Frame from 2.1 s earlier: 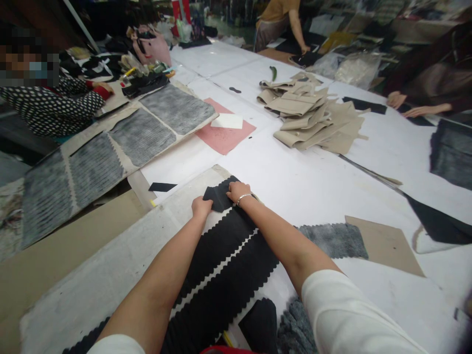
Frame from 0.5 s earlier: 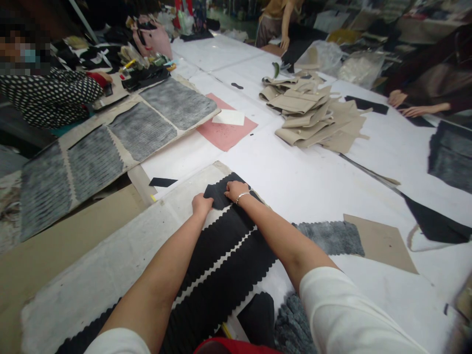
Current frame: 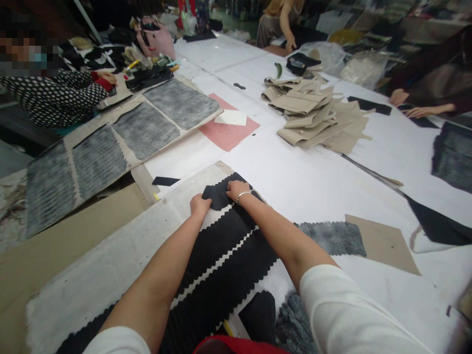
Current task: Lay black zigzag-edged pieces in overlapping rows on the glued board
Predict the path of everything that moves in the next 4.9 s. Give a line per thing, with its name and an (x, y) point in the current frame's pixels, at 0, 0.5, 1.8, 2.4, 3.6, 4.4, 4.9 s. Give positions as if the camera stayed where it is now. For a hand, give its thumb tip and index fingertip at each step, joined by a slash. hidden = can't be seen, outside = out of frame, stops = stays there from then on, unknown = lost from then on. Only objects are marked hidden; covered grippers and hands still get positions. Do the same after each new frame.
stack of black pointed fabric pieces: (217, 196) (216, 196) (213, 198) (210, 200) (205, 203) (205, 204) (209, 204)
left hand: (209, 200)/(208, 199) (210, 200)/(208, 199) (206, 203)/(203, 202) (206, 205)/(203, 205) (203, 206)/(204, 202) stops
right hand: (228, 193)/(229, 190) (226, 192)/(226, 190) (225, 194)/(223, 193) (219, 198)/(218, 197) (203, 207)/(210, 203) (214, 202)/(215, 200) (222, 196)/(219, 196)

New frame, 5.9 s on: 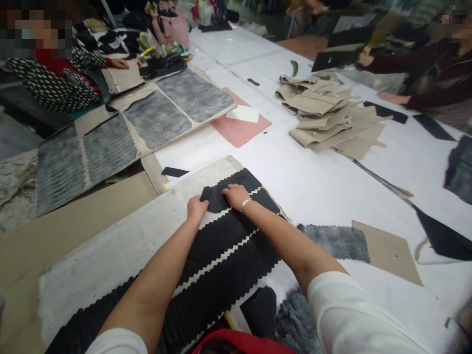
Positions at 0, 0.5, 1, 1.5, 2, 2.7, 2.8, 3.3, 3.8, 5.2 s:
stack of black pointed fabric pieces: (214, 199) (212, 200) (210, 200) (210, 201) (208, 202) (207, 203) (207, 203) (206, 204) (203, 206) (200, 208)
left hand: (206, 201)/(207, 200) (206, 201)/(206, 201) (203, 203)/(203, 201) (203, 203)/(203, 202) (201, 205)/(199, 202) (200, 205)/(198, 202) (200, 205)/(198, 202) (200, 205)/(197, 202) (196, 207)/(194, 204) (194, 209)/(192, 206)
right hand: (227, 195)/(223, 195) (225, 197)/(220, 196) (225, 198)/(220, 197) (219, 199)/(220, 195) (219, 197)/(219, 193) (216, 199)/(212, 199) (215, 199)/(212, 199) (215, 199)/(212, 198) (213, 200)/(212, 198) (210, 202)/(206, 201)

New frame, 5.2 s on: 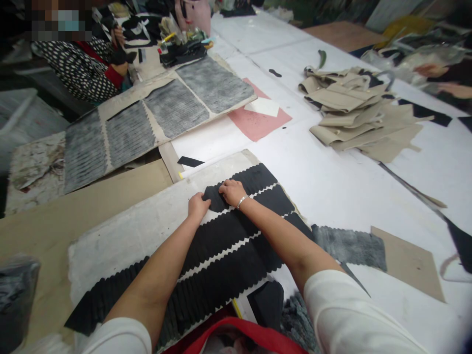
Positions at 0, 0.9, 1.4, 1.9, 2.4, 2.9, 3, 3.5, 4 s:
right hand: (224, 194)/(221, 193) (220, 197)/(221, 194) (208, 198)/(217, 196) (207, 198)/(219, 194) (228, 185)/(226, 186) (226, 197)/(221, 197) (226, 197)/(221, 197) (223, 199)/(219, 199) (218, 198)/(219, 198)

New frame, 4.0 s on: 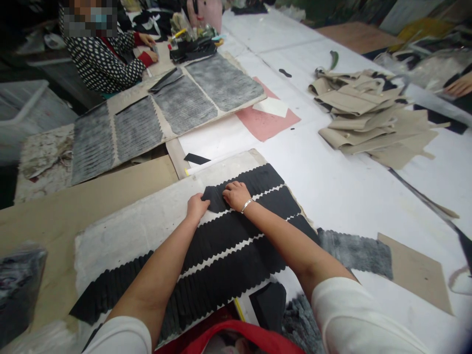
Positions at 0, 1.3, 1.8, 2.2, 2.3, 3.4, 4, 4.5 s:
stack of black pointed fabric pieces: (214, 199) (210, 200) (206, 198) (203, 200) (203, 200) (208, 202) stops
left hand: (208, 201)/(207, 199) (205, 202)/(203, 200) (206, 200)/(204, 198) (202, 203)/(203, 199) (202, 204)/(203, 200) (203, 204)/(203, 201) (202, 204)/(203, 202) (199, 204)/(199, 202)
right hand: (224, 197)/(225, 197) (219, 199)/(216, 198) (213, 198)/(215, 191) (205, 201)/(215, 199) (205, 200)/(215, 199) (223, 199)/(217, 198) (221, 204)/(216, 203) (220, 204)/(216, 203)

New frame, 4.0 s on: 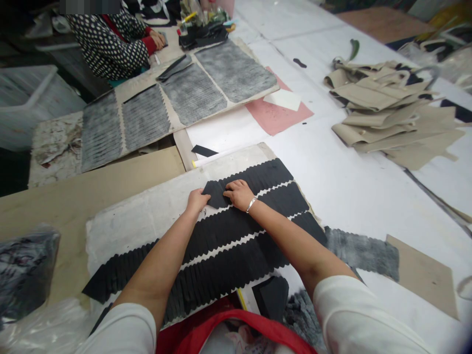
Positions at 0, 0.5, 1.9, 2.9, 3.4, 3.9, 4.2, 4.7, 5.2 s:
stack of black pointed fabric pieces: (215, 194) (212, 196) (208, 197) (206, 198) stops
left hand: (209, 197)/(210, 194) (206, 197)/(206, 194) (203, 198)/(202, 195) (201, 199)/(200, 195) (204, 199)/(202, 195) (203, 199)/(201, 196) (201, 199)/(200, 197) (200, 200)/(196, 190) (208, 207)/(210, 203)
right hand: (228, 197)/(223, 196) (227, 197)/(223, 196) (221, 200)/(214, 197) stops

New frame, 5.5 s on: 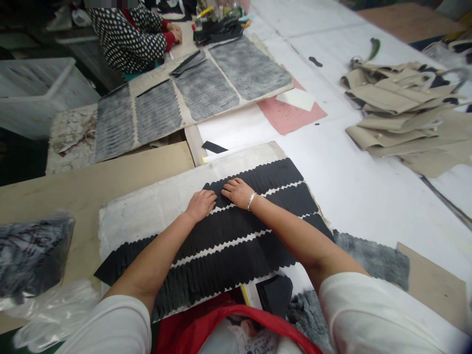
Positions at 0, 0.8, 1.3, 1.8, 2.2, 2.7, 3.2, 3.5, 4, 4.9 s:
left hand: (215, 203)/(217, 199) (210, 204)/(214, 201) (215, 206)/(220, 202) (206, 200)/(209, 194) (206, 206)/(208, 199) (208, 206)/(211, 200) (207, 207)/(209, 209) (208, 206)/(211, 207) (210, 205)/(211, 206) (208, 205)/(207, 203)
right hand: (226, 196)/(223, 194) (226, 198)/(221, 196) (226, 198)/(224, 197) (226, 199)/(220, 195) (219, 205)/(215, 204) (220, 205)/(214, 203) (220, 205)/(215, 204) (220, 205)/(215, 204) (221, 206)/(214, 203) (245, 205)/(239, 198)

